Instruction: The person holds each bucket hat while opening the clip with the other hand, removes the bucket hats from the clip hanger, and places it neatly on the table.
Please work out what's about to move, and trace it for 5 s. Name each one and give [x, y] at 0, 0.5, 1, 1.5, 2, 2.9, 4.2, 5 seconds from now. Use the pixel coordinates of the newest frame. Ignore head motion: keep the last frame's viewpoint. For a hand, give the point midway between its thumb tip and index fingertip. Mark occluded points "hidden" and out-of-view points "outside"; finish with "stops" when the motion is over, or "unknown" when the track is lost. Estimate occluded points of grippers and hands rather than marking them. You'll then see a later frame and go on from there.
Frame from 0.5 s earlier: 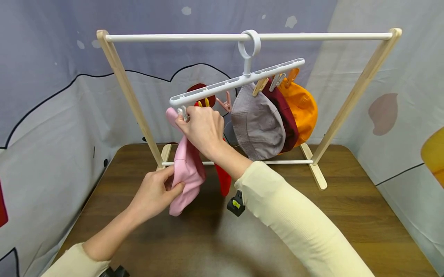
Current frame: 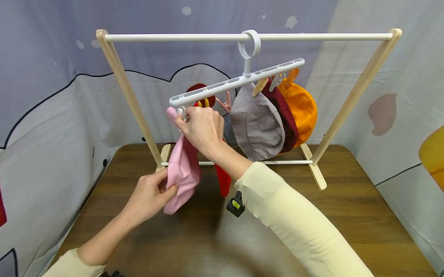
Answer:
pink bucket hat: [183, 168] [186, 169] [186, 166] [183, 166] [184, 167] [186, 177] [159, 197] [137, 200]
left hand: [176, 183] [178, 179] [176, 174] [175, 174] [176, 177] [177, 179] [154, 181] [131, 182]

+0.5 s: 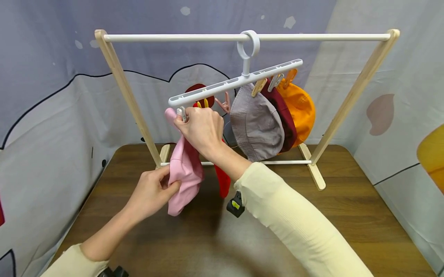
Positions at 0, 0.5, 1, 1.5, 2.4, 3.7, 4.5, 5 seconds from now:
pink bucket hat: [185, 169] [185, 166] [182, 166] [183, 168] [186, 177] [159, 198] [136, 202] [123, 205]
left hand: [177, 179] [176, 174] [175, 175] [176, 178] [177, 179] [153, 182] [130, 183] [115, 185]

